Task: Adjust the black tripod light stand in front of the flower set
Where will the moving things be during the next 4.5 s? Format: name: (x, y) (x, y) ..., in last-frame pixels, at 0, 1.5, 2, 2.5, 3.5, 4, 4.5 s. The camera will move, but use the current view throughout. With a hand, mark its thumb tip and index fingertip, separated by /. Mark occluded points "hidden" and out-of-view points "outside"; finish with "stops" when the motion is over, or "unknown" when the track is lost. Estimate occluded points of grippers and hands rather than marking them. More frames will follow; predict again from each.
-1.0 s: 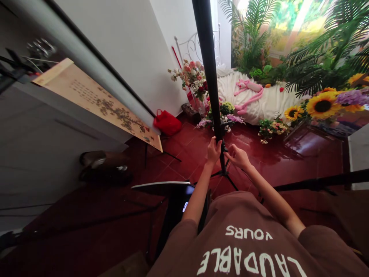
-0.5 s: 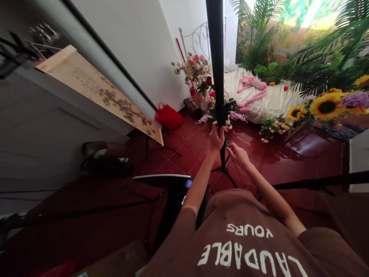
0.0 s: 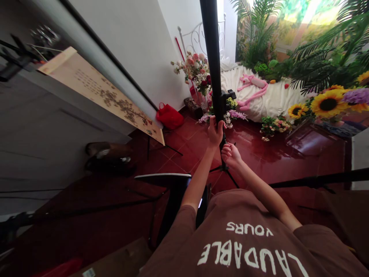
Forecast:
black tripod light stand: (318, 181) (318, 181) outside outside outside outside (365, 172)
left hand: (220, 121)/(221, 119) (254, 168)/(252, 175) (333, 180)/(332, 174) (340, 180)/(334, 181) (329, 181)/(325, 178) (328, 186)/(328, 173) (326, 183)/(327, 179)
right hand: (226, 142)/(229, 148) (293, 188)/(294, 189) (337, 189)/(329, 195) (332, 189)/(327, 192) outside (334, 168)/(337, 170) (333, 187)/(339, 182)

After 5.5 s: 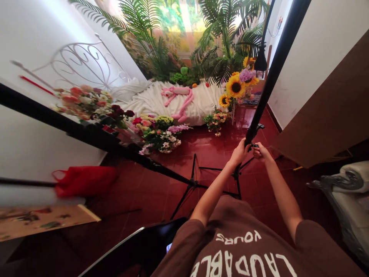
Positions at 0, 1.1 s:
black tripod light stand: (98, 138) (105, 142)
black tripod light stand: (254, 125) (244, 143)
left hand: (249, 146)/(248, 140) (125, 162)/(144, 159)
right hand: (255, 143)/(258, 149) (175, 163)/(171, 171)

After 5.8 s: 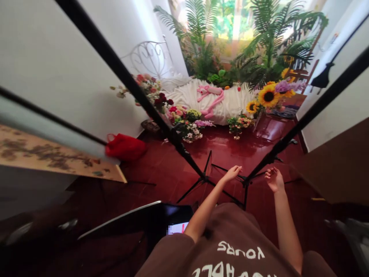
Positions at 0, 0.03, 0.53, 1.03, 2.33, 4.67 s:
black tripod light stand: (283, 144) (283, 144) (285, 139) (287, 135) (298, 127) (268, 154)
left hand: (244, 164)/(245, 168) (244, 164)/(245, 168) (279, 151)/(279, 151) stops
right hand: (272, 166)/(273, 170) (274, 166)/(275, 170) (282, 155)/(281, 163) (282, 159)/(280, 161) (283, 132)/(280, 130) (259, 189)/(263, 188)

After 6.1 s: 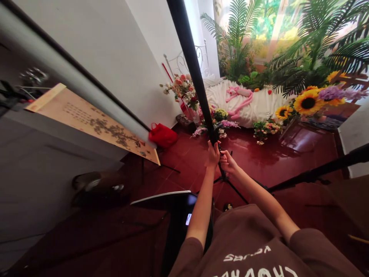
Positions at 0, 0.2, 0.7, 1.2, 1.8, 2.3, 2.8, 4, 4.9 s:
black tripod light stand: (210, 127) (209, 126) (209, 127) (209, 123) (208, 118) (209, 121) stops
black tripod light stand: (320, 172) (320, 172) (320, 172) (320, 172) (320, 172) (320, 172) (320, 172) (320, 172) outside
right hand: (220, 151)/(225, 155) (218, 153)/(222, 155) (220, 151)/(220, 143) (202, 137)/(205, 138) (208, 138)/(211, 133) (219, 153)/(220, 149) (221, 150)/(221, 152) (282, 183)/(283, 176) (333, 183)/(324, 184)

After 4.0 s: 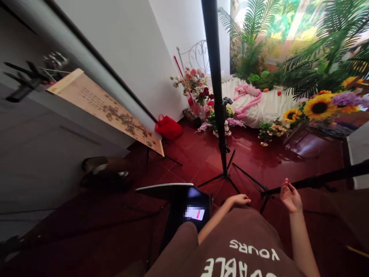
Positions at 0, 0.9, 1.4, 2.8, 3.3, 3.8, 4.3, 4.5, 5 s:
black tripod light stand: (332, 176) outside outside outside (353, 164) (342, 168) (334, 168) (333, 166) (327, 166)
left hand: (250, 199)/(248, 199) (338, 178)/(336, 176) (337, 178)/(332, 179) (337, 178)/(332, 177) (328, 184)/(325, 174) (326, 183)/(326, 177) (329, 184)/(325, 177) stops
right hand: (287, 186)/(289, 179) (341, 191)/(330, 192) (337, 183)/(336, 191) (365, 157)/outside (333, 164)/(343, 165) (332, 180)/(346, 174) (339, 188)/(342, 184) (343, 187)/(342, 184) (328, 184)/(327, 181)

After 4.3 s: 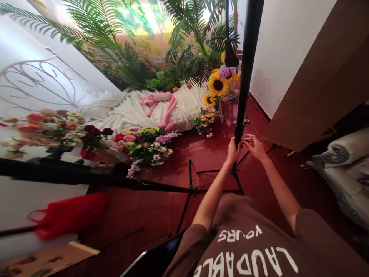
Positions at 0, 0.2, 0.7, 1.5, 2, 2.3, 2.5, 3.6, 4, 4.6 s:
black tripod light stand: (72, 175) (72, 175) (72, 175) (72, 175) (56, 182) (56, 181) (57, 180) (62, 180) (83, 186) (66, 200)
left hand: (241, 142)/(238, 138) (241, 142)/(238, 138) (241, 142)/(239, 138) (172, 189)/(175, 189) (114, 195)/(122, 184) (115, 189)/(128, 180) (115, 188)/(128, 181) (123, 184)/(124, 178) (132, 184)/(125, 179) unknown
right hand: (244, 142)/(245, 137) (245, 139)/(246, 136) (244, 140)/(242, 139) (226, 166)/(227, 163) (187, 180)/(187, 178) (148, 185)/(149, 193) (140, 185)/(150, 187) (77, 190)/(69, 169) (102, 193)/(100, 173) (127, 197)/(116, 179)

